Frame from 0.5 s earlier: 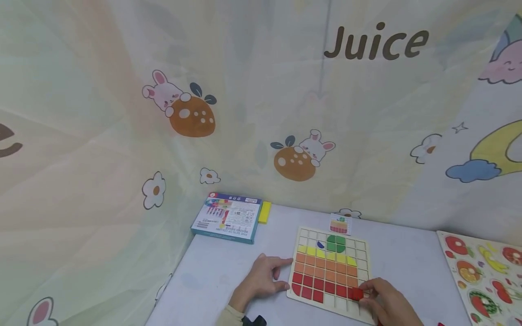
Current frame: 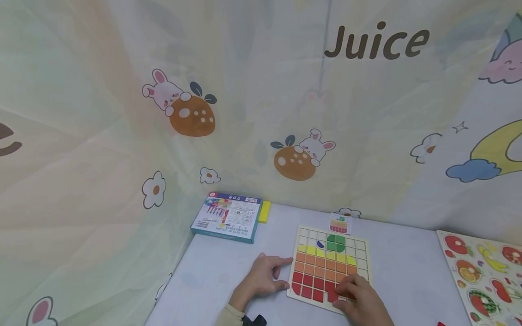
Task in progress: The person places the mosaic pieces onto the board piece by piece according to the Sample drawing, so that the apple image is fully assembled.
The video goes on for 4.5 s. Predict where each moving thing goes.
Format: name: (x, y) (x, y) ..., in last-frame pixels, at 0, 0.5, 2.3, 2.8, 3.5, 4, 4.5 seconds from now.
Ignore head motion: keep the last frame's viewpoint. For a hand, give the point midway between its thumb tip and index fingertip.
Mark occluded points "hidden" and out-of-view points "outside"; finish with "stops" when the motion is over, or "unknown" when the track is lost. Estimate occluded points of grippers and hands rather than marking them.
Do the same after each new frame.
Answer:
red square mosaic tile: (441, 323) (441, 323) hidden hidden (369, 299) (347, 302) (342, 302)

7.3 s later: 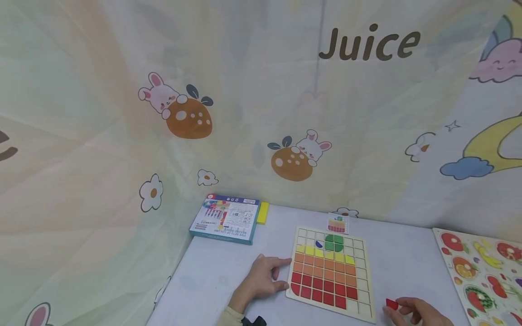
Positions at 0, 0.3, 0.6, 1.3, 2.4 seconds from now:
red rounded-corner mosaic tile: hidden (380, 296) (357, 303) (352, 304) (352, 305)

